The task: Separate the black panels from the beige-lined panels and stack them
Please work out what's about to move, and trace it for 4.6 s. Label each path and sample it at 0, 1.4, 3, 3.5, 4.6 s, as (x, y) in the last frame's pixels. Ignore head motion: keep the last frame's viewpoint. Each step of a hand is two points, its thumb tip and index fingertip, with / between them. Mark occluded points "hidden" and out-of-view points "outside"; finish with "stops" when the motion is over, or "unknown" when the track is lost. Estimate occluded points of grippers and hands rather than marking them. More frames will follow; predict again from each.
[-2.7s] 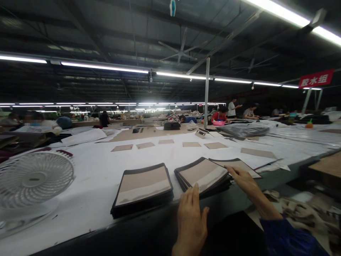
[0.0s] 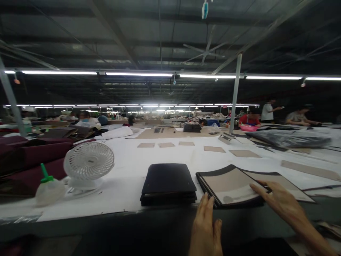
black panel with beige lining: hidden (228, 187) (187, 175) (167, 170) (166, 177)
left hand: (216, 220)/(213, 198) (169, 201)/(168, 185) (165, 183)/(161, 167) (149, 168)/(142, 162) unknown

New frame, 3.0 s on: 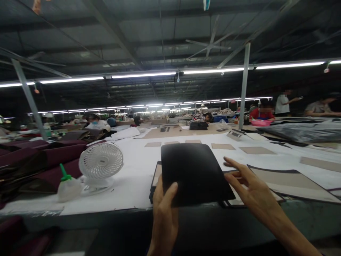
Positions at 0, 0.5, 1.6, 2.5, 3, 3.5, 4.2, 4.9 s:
black panel with beige lining: (194, 174) (173, 169) (174, 175) stops
beige cloth strip: hidden hidden hidden outside (251, 197) (214, 207) (217, 206) (195, 188)
left hand: (172, 182)/(167, 166) (156, 167)/(149, 161) unknown
right hand: (225, 173)/(223, 158) (192, 167)/(191, 164) (337, 226)/(329, 212) outside (248, 183)/(243, 176) (192, 184)/(190, 188) (205, 185)/(202, 188) (192, 186)/(190, 191)

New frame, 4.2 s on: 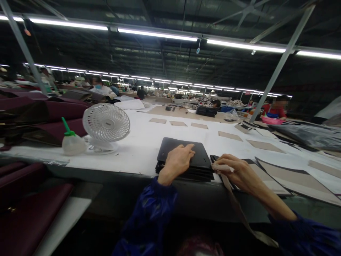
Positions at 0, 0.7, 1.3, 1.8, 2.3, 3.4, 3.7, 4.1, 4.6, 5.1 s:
beige cloth strip: (229, 188) (208, 168) (195, 167) (202, 168) (230, 191) (203, 164) (230, 192) (201, 163) (228, 189) (228, 188)
right hand: (219, 166)/(214, 169) (205, 165)/(202, 169) (200, 165)/(194, 167) (206, 165)/(204, 169) (224, 174)/(224, 177) (205, 166)/(208, 168) (222, 172)/(226, 175) (202, 164)/(206, 167) (222, 171)/(227, 174) (220, 170)/(225, 172)

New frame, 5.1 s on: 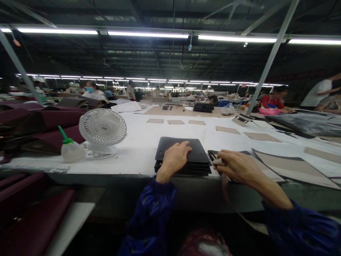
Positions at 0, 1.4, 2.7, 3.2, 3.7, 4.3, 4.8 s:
beige cloth strip: (224, 181) (217, 177) hidden outside outside outside outside
left hand: (189, 147)/(190, 145) (189, 143)/(186, 141) (188, 139)/(189, 138) unknown
right hand: (215, 164)/(220, 166) (208, 163)/(211, 165) unknown

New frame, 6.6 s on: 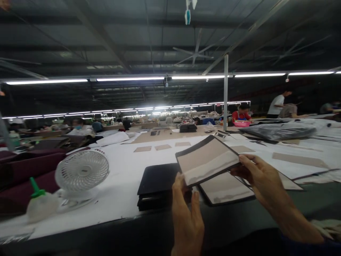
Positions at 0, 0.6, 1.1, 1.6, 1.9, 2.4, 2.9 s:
black panel with beige lining: (207, 160) (166, 176) (166, 178) (166, 178) (166, 178) (166, 178) hidden
black panel with beige lining: (226, 188) (226, 188) (226, 188) (222, 179) (219, 174) (196, 170) (170, 169)
left hand: (191, 190)/(181, 175) (148, 183)/(136, 173) (147, 193)/(136, 185) (211, 212)/(206, 194) (212, 212)/(206, 194) (183, 178)/(182, 165) (149, 166)/(145, 156)
right hand: (235, 156)/(239, 157) (187, 175)/(185, 174) (221, 175)/(220, 172) unknown

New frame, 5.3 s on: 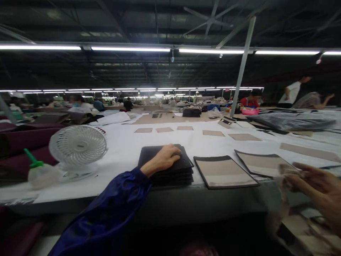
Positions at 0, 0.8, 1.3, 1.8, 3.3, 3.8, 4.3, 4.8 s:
beige cloth strip: hidden (176, 167) (192, 180) (193, 182) (196, 180) (195, 182) (207, 193) (198, 180)
left hand: (178, 157)/(182, 155) (177, 153)/(179, 158) stops

